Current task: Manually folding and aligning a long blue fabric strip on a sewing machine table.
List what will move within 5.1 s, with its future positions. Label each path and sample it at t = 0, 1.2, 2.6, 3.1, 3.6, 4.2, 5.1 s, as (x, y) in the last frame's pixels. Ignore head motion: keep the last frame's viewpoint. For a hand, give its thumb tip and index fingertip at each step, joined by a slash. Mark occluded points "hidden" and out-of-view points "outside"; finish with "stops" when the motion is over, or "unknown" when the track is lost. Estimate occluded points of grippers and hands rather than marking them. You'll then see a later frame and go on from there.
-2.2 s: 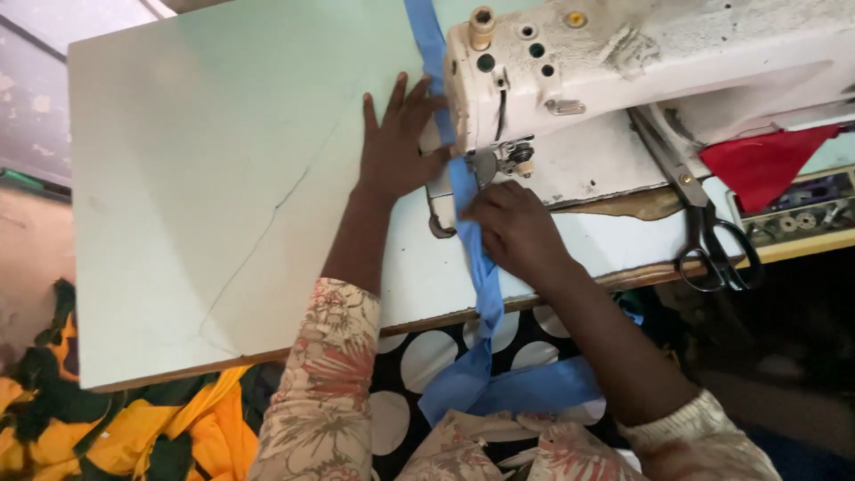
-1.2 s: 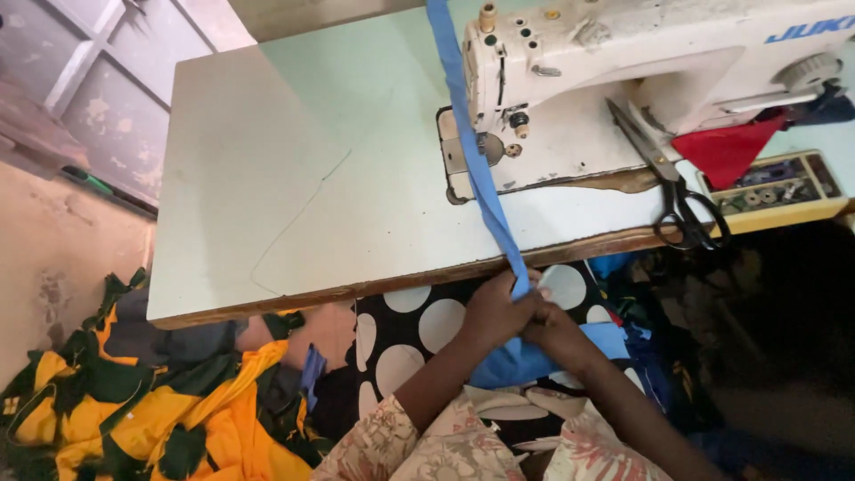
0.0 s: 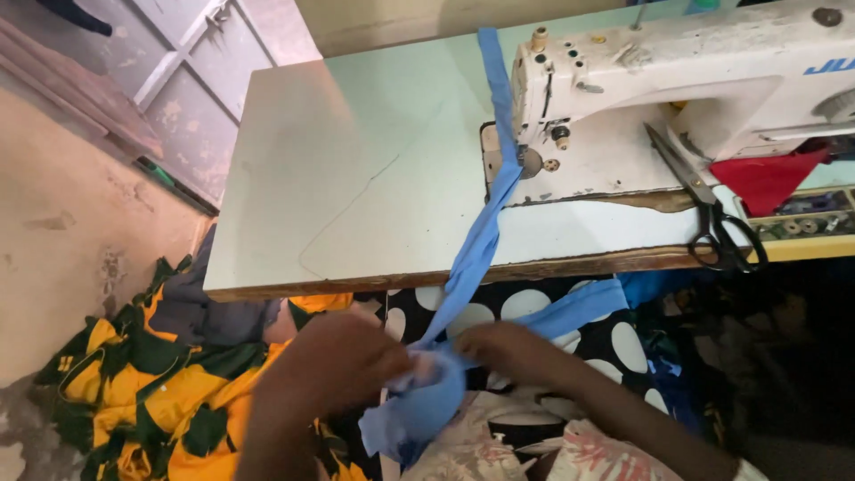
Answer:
long blue fabric strip: (481, 240) (517, 255) (523, 245) (506, 238) (519, 237) (515, 224) (526, 252)
left hand: (410, 364)/(385, 390) (535, 297)/(522, 308) (523, 220)/(509, 209) (497, 215)/(496, 203) (526, 243)/(520, 216) (512, 179)/(508, 153) (514, 230)/(523, 219)
right hand: (468, 359)/(453, 359) (561, 325)/(575, 301) (539, 302)/(528, 284) (536, 306)/(526, 288) (538, 309)/(527, 297) (529, 229)/(517, 218) (539, 300)/(537, 293)

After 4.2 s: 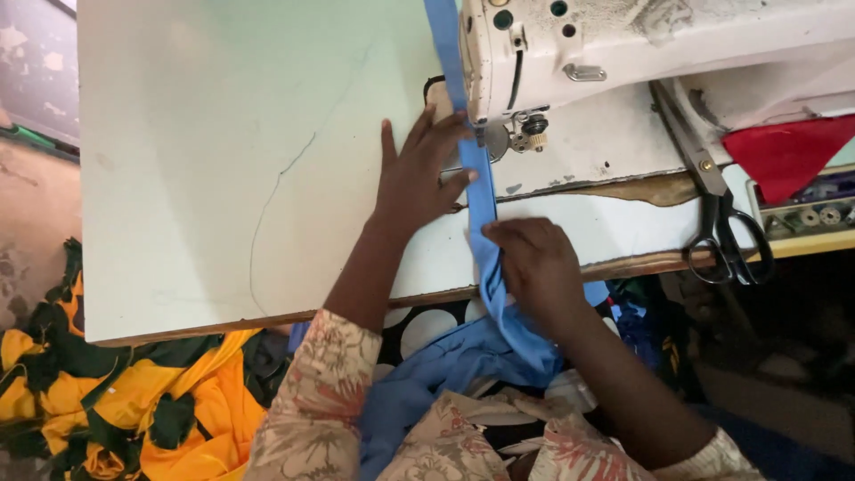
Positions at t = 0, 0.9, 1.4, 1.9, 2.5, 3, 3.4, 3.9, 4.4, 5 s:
long blue fabric strip: (484, 238) (499, 274) (507, 281) (503, 282) (510, 291) (507, 308) (507, 314) (498, 313) (499, 302) (479, 271)
left hand: (478, 172)/(472, 133) (482, 254)/(494, 235) (496, 310)/(489, 304) (507, 328)/(505, 324) (513, 331)/(505, 323) (495, 343)/(499, 336) (508, 357)/(511, 365) (506, 379)/(529, 372) (503, 365)/(507, 375) (466, 241)/(461, 220)
right hand: (502, 248)/(487, 232) (515, 329)/(513, 317) (533, 344)/(514, 335) (533, 352)/(538, 350) (526, 358)/(523, 346) (525, 388)/(527, 372) (531, 397)/(531, 387) (523, 407)/(501, 393) (523, 378)/(507, 351) (510, 372)/(505, 356)

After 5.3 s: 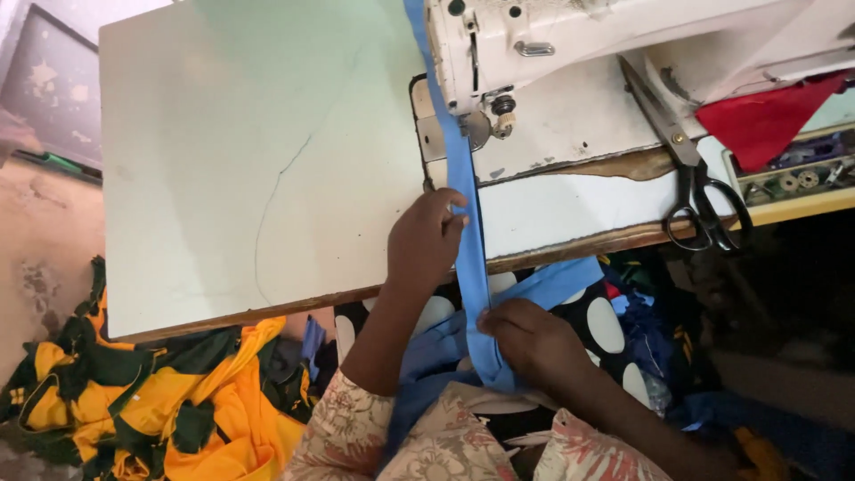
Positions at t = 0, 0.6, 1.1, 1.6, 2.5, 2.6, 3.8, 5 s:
long blue fabric strip: (470, 249) (469, 241) (471, 250) (472, 255) (466, 216) (465, 213) (445, 235) (482, 253)
left hand: (462, 216)/(464, 204) (473, 203)/(476, 199) (483, 215)/(479, 183) (483, 227)/(480, 192) (474, 163)/(454, 138) (476, 159)/(452, 134) (448, 181)/(430, 160) (510, 306)/(484, 325)
right hand: (492, 335)/(481, 319) (491, 331)/(483, 321) (481, 329)/(472, 314) (488, 314)/(473, 307) (485, 260)/(470, 246) (482, 251)/(469, 238) (491, 280)/(482, 270) (508, 327)/(509, 319)

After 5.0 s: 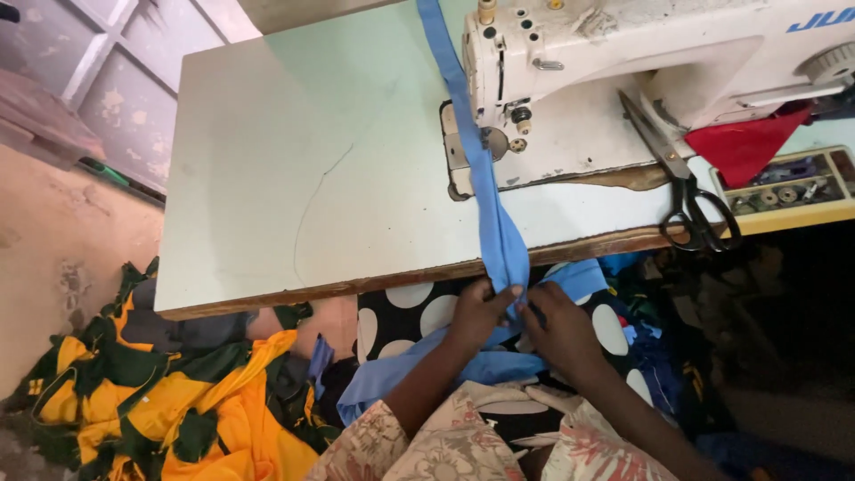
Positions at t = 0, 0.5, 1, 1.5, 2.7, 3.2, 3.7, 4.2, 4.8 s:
long blue fabric strip: (500, 240) (496, 246) (493, 240) (496, 231) (491, 212) (486, 202) (478, 204) (480, 237) (477, 239)
left hand: (524, 284)/(500, 303) (518, 314)/(523, 316) (511, 323)/(508, 329) (497, 195)/(463, 165) (503, 222)/(491, 182) (484, 153)/(472, 116) (472, 155)/(472, 136) (476, 284)/(466, 303) (484, 289)/(489, 288)
right hand: (521, 309)/(522, 304) (517, 339)/(501, 334) (515, 313)/(508, 291) (516, 298)/(507, 276) (511, 288)/(501, 269) (498, 207)/(488, 194) (475, 251)/(463, 255) (483, 301)/(477, 293) (646, 233)/(654, 204)

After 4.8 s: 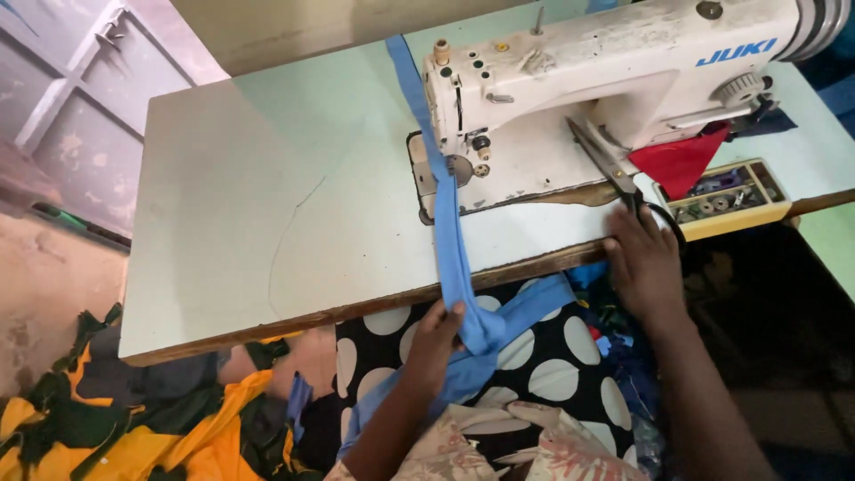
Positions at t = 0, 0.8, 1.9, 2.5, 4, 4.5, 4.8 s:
long blue fabric strip: (452, 257) (456, 277) (467, 258) (464, 261) (452, 227) (452, 246) (461, 259)
black-handled tailor scissors: (629, 191) (593, 141) stops
left hand: (461, 303)/(466, 302) (474, 317)/(476, 327) (465, 234)/(440, 214) (456, 243)/(462, 239) (442, 172)/(434, 157) (460, 263)/(451, 257) (461, 266)/(451, 282)
right hand: (604, 240)/(609, 214) (499, 330)/(494, 327) (490, 322)/(479, 301) (492, 336)/(481, 321) (465, 223)/(453, 225) (447, 298)/(439, 295) (502, 342)/(496, 360)

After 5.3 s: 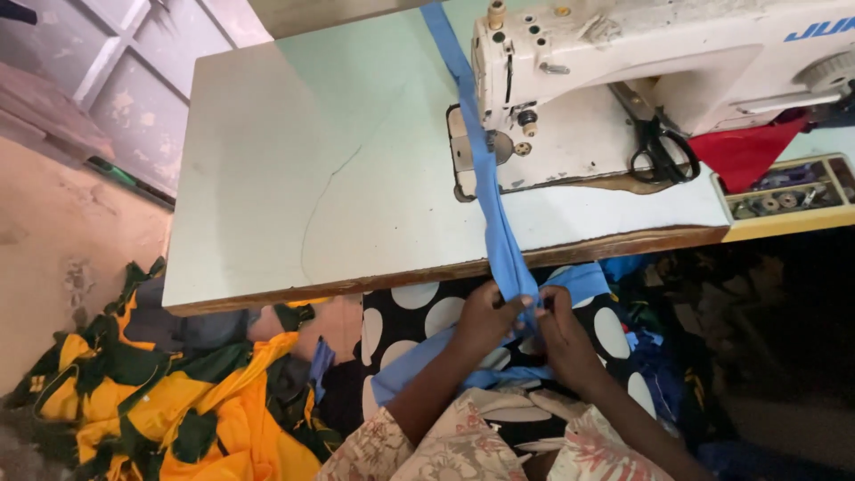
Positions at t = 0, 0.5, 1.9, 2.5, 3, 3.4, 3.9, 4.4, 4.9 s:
long blue fabric strip: (501, 243) (499, 249) (484, 219) (498, 224) (501, 211) (492, 206) (497, 226) (500, 250) (502, 243)
left hand: (530, 295)/(525, 297) (516, 318)/(522, 321) (469, 180)/(471, 173) (512, 236)/(501, 199) (502, 189)/(492, 153) (492, 140)/(482, 110) (469, 200)/(498, 193) (474, 251)/(501, 239) (524, 292)/(503, 305)
right hand: (536, 310)/(536, 303) (546, 320)/(546, 335) (518, 308)/(508, 292) (529, 302)/(513, 290) (520, 256)/(506, 242) (504, 202)/(492, 191) (525, 343)/(504, 344) (557, 376)/(531, 364) (521, 303)/(518, 300)

